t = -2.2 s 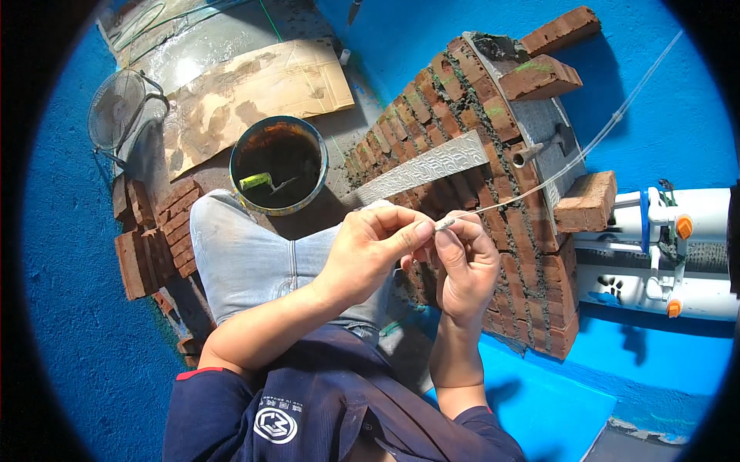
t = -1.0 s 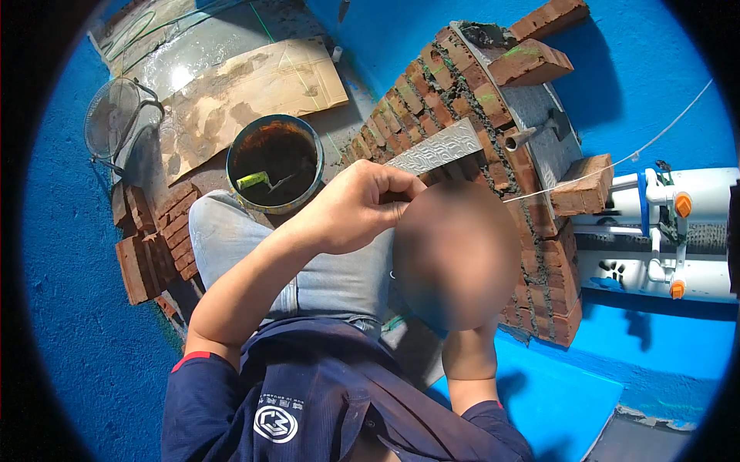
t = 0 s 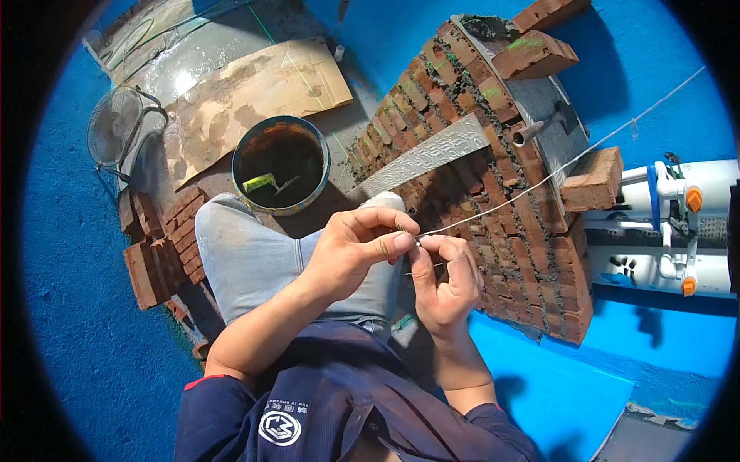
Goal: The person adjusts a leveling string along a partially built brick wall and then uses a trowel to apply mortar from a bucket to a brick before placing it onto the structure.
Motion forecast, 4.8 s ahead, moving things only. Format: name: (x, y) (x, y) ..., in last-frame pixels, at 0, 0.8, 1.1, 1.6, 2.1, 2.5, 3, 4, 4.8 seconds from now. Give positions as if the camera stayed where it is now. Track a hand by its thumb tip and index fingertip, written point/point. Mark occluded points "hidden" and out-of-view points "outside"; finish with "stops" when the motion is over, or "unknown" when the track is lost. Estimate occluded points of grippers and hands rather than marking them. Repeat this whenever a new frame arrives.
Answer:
white leveling string: (572, 161) (511, 132) (519, 130) (612, 210) (609, 218) (603, 242) (611, 240) (609, 252) (608, 254)
small metal screw: (416, 240) (411, 247) (424, 251) (481, 269) (467, 265) (458, 266) (463, 259) stops
left hand: (406, 240)/(411, 228) (410, 257)/(410, 246) (423, 261)/(423, 243) (463, 275)/(469, 272) (453, 273)/(448, 274) (445, 267)/(440, 272) (446, 268)/(440, 274) (446, 271)/(438, 275) (447, 263)/(453, 250)
right hand: (418, 249)/(427, 243) (420, 256)/(414, 257) (429, 264)/(432, 260) (483, 278)/(487, 270) (479, 272)/(466, 272) (472, 269)/(462, 274) (467, 267)/(464, 265) (460, 259)/(463, 254) (467, 270)/(466, 262)

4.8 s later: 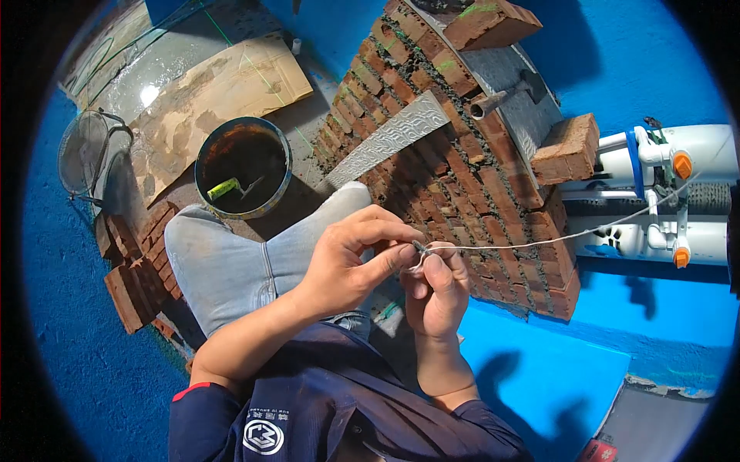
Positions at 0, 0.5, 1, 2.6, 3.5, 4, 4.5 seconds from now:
white leveling string: (590, 231) (585, 234) (586, 242) (588, 220) (585, 228) (580, 226) (574, 198)
left hand: (408, 255)/(413, 240) (409, 258)/(407, 253) (409, 259)/(409, 252) (413, 276)/(411, 253) (409, 248)/(415, 248) stops
right hand: (433, 260)/(431, 252) (425, 266)/(424, 258) (423, 268)/(435, 263) (410, 278)/(403, 251) (427, 265)/(429, 259) (424, 263)/(424, 257) (424, 263)/(422, 261)

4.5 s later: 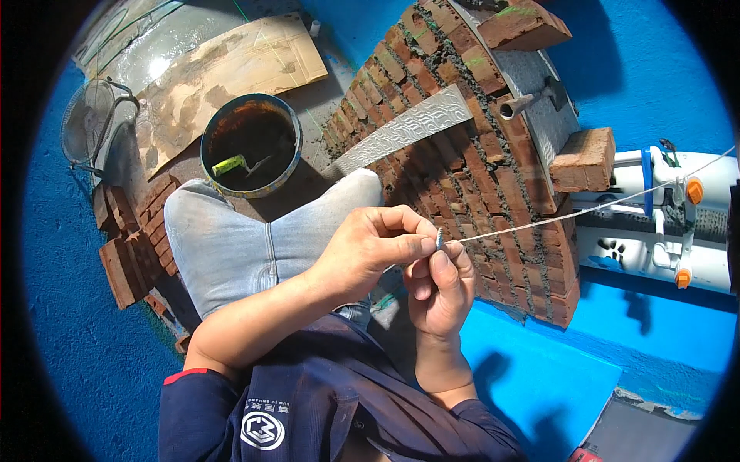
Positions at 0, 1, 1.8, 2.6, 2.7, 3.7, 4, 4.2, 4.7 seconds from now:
white leveling string: (595, 208) (592, 234) (590, 245) (579, 255) (579, 255) (578, 201) (585, 235) (585, 247) (585, 227)
left hand: (428, 245)/(430, 244) (426, 245)/(429, 249) (422, 247)/(428, 251) (418, 253)/(420, 247) (420, 254)/(419, 251) (417, 251)/(415, 252) (417, 252)/(414, 249) (416, 250)/(413, 247) (420, 255)/(418, 243)
right hand: (441, 257)/(439, 255) (439, 259)/(432, 263) (437, 262)/(425, 263) (438, 264)/(431, 265) (435, 266)/(430, 266) (430, 260)/(427, 254) stops

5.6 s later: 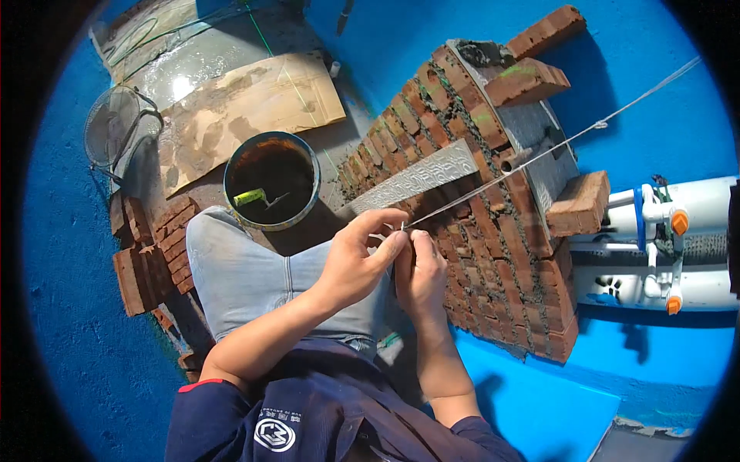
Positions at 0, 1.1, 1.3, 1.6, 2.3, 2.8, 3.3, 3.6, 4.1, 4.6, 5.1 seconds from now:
white leveling string: (561, 143) (465, 39) (475, 43) (484, 47) (484, 49) (490, 55) (493, 56) (496, 58) (491, 52) stops
left hand: (403, 237)/(404, 218) (374, 97)/(376, 98) (387, 94)/(389, 94) (399, 97)/(400, 99) (401, 97)/(404, 97) (401, 102)/(405, 99) (402, 99)/(405, 98) (406, 100)/(409, 102) (406, 98)/(409, 97) stops
right hand: (404, 242)/(405, 237) (376, 256)/(380, 262) (375, 256)/(381, 261) (377, 258)/(384, 260) (378, 256)/(382, 258) (379, 259)/(385, 262) (378, 258)/(382, 263) (376, 261)/(380, 264) (373, 254)/(378, 256) stops

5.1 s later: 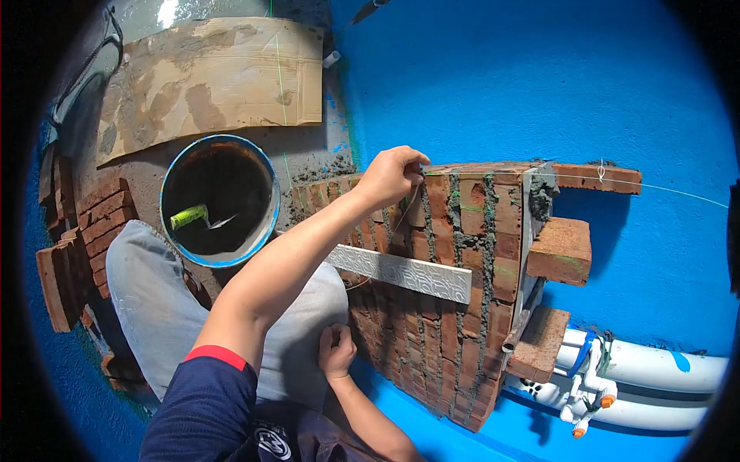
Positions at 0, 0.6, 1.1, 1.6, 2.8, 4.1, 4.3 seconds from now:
white leveling string: (546, 174) (553, 173) (554, 174) (553, 174) (555, 171) stops

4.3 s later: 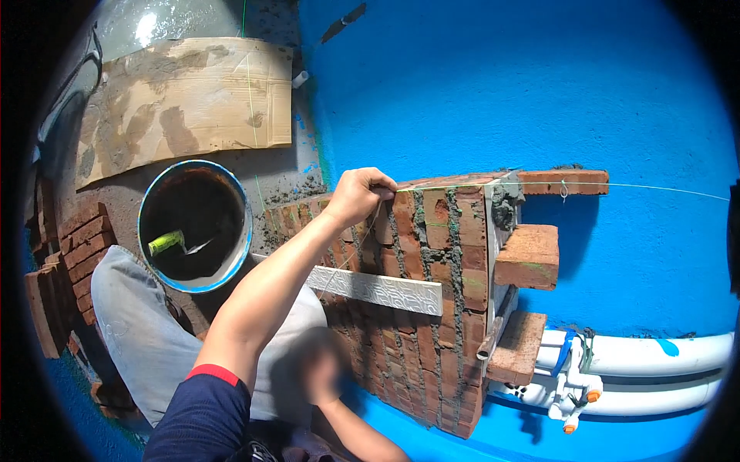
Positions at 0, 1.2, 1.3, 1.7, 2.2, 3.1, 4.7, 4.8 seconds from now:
red brick: (527, 256) (527, 256) (527, 256) (527, 256) (527, 256) (527, 256) (99, 263) (103, 260)
metal brick trowel: (497, 327) (497, 327) (497, 327) (497, 327) (497, 327) (497, 327) (229, 236) (228, 229)
left hand: (389, 192)/(393, 187) (361, 182)/(367, 174) (361, 185)/(365, 178) (364, 181)/(370, 175) (305, 255)/(307, 249) (498, 276)/(505, 264) (71, 293)/(82, 257) (72, 290)/(84, 253)
right hand: (310, 352)/(314, 339) (308, 345)/(307, 350) (308, 344)/(307, 349) (304, 346)/(309, 341) (302, 345)/(306, 347) (403, 344)/(381, 336) (268, 273)/(276, 279) (262, 264)/(270, 269)

